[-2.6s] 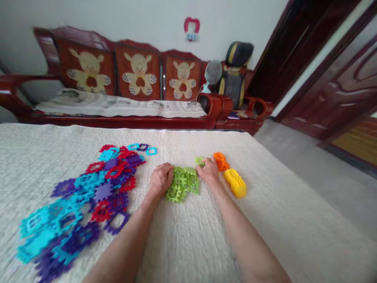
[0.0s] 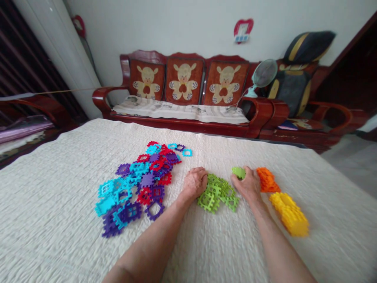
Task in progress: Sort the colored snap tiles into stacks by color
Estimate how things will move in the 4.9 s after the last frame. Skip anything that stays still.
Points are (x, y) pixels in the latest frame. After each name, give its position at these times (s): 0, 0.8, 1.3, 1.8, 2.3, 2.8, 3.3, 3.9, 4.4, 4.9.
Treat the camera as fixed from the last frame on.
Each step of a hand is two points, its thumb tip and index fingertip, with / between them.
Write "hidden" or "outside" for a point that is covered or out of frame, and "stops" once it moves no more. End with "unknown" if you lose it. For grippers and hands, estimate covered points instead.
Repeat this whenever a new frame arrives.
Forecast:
solid green square tile: (239, 171) (238, 170) (238, 170) (237, 166) stops
right hand: (234, 174)/(242, 167) (234, 172)/(241, 166) (235, 172)/(242, 165) (234, 169)/(241, 162) (234, 168)/(241, 162) (234, 168)/(240, 163) (234, 167)/(240, 161) (232, 167)/(238, 161) (231, 167)/(237, 162) (231, 178)/(230, 176)

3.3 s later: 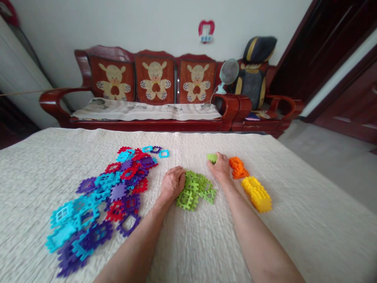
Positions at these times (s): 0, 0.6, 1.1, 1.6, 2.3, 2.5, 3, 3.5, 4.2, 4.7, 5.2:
green open frame tile: hidden hidden hidden (205, 179) (211, 167) (209, 172) (209, 171) (211, 156) stops
right hand: (210, 161)/(215, 154) (209, 161)/(213, 154) (208, 161)/(213, 155) (208, 172)/(207, 170) (215, 171)/(214, 169) (211, 178)/(210, 169) (206, 172)/(211, 166) (209, 159)/(214, 154) (207, 162)/(213, 155) (212, 166)/(211, 161) (204, 178)/(204, 178)

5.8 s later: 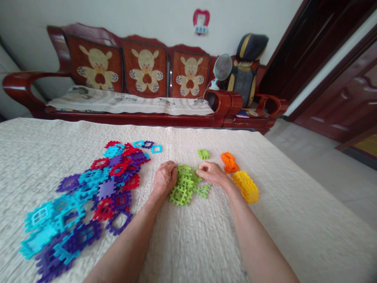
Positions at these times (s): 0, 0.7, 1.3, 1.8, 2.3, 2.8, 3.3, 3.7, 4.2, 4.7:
green open frame tile: (196, 173) (203, 171) (204, 151) stops
green round-hole tile: hidden hidden hidden hidden hidden hidden (184, 177) (183, 179) (182, 172) (187, 169)
right hand: (199, 172)/(201, 174) (203, 179)/(204, 171) (201, 152)/(207, 148) (200, 155)/(208, 148) (198, 155)/(207, 148) (199, 154)/(209, 145) (186, 174)/(187, 169) (186, 174)/(185, 171) (186, 169)/(187, 169) (189, 166)/(189, 167)

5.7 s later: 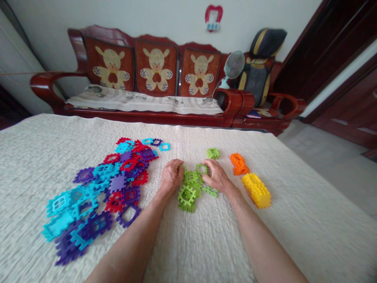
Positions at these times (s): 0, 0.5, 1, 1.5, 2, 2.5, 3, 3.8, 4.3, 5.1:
green round-hole tile: (202, 169) (213, 152) (213, 153) (213, 151) (213, 151) (213, 151) (213, 151) (213, 151) hidden hidden
green cutout square tile: hidden hidden (194, 178) (194, 178) (199, 176) (201, 169) (200, 169) (204, 167) (210, 155) (214, 151)
left hand: (180, 167)/(184, 164) (180, 167)/(185, 165) (181, 167)/(185, 165) (180, 167)/(185, 165) (195, 177)/(193, 171) (193, 176)/(192, 172) (193, 176)/(192, 171) (193, 176)/(192, 171) (194, 176)/(192, 172) (189, 172)/(190, 171)
right hand: (205, 175)/(201, 165) (214, 157)/(212, 148) (215, 158)/(212, 151) (201, 181)/(198, 175) (204, 175)/(204, 174) (206, 174)/(203, 170) (204, 175)/(199, 167) (198, 169)/(208, 162) (205, 161)/(211, 153) (201, 174)/(200, 165)

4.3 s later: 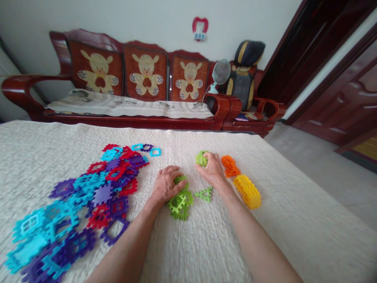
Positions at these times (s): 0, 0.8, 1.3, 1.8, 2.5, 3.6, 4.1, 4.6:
green window tile: hidden (182, 183) (181, 175) (190, 175) (190, 174) (206, 157) stops
left hand: (186, 181)/(184, 177) (181, 177)/(182, 176) (177, 171)/(179, 168) (175, 170)/(177, 166) (176, 172)/(177, 168) (171, 165)/(173, 165) (172, 165)/(173, 166) (169, 164)/(171, 165)
right hand: (197, 165)/(203, 156) (194, 178)/(192, 169) (187, 177)/(185, 175) (201, 179)/(190, 170) (184, 177)/(191, 172) (206, 163)/(208, 153) stops

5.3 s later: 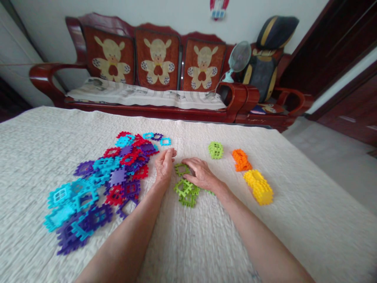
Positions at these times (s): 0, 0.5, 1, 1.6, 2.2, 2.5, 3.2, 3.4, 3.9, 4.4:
green round-hole tile: (182, 169) (190, 161) (194, 162) (217, 151) stops
green open frame tile: (184, 187) (184, 187) (184, 187) (184, 187) (184, 187) (184, 187) (182, 183) (201, 170) (207, 169) (207, 169)
left hand: (171, 149)/(175, 150) (183, 159)/(185, 155) (187, 162)/(188, 155) (185, 162)/(186, 156) (185, 160)/(185, 156) (180, 154)/(180, 152) stops
right hand: (184, 175)/(181, 163) (193, 167)/(190, 152) (199, 160)/(196, 156) (224, 153)/(220, 151) (222, 155)/(223, 147) (208, 161)/(205, 158) (189, 188)/(181, 177) (208, 175)/(200, 165) (209, 177)/(202, 165) (203, 173)/(205, 163)

